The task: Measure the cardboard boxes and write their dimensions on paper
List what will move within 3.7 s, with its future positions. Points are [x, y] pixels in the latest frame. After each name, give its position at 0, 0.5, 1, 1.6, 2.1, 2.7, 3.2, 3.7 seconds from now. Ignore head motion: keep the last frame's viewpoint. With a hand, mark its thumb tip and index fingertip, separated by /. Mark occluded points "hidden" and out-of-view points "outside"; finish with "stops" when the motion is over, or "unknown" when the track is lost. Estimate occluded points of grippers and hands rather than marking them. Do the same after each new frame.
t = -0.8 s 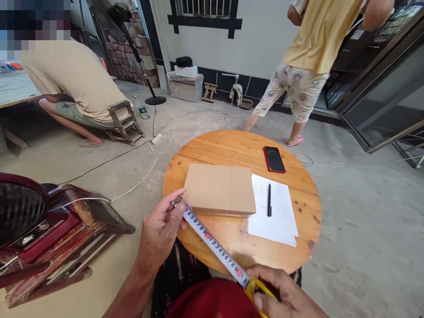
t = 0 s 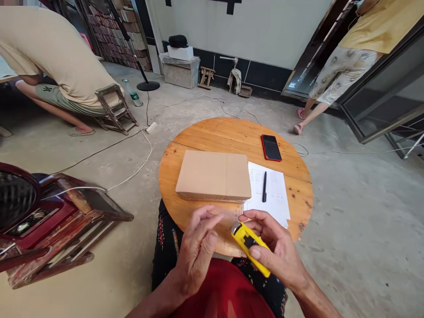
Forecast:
yellow tape measure: [250, 248] [221, 183] [212, 164] stops
black pen: [264, 186] [264, 186] [264, 186] [264, 186] [264, 194] [295, 202] [286, 204] [288, 211]
white paper sheets: [267, 194] [267, 194] [267, 194] [267, 194] [267, 194] [267, 194] [268, 197] [267, 207]
left hand: [210, 232]/[224, 217] [188, 225]/[196, 215] [181, 214]/[175, 199] [186, 199]/[163, 183] [241, 226]/[249, 208] [245, 227]/[250, 207] [248, 220]/[253, 205] [250, 232]/[253, 218]
right hand: [247, 246]/[244, 215] [209, 201]/[212, 170] [250, 181]/[253, 172] [249, 199]/[244, 192] [268, 192]/[266, 195] [288, 206]/[297, 216] [283, 211]/[290, 218] [285, 214]/[291, 223]

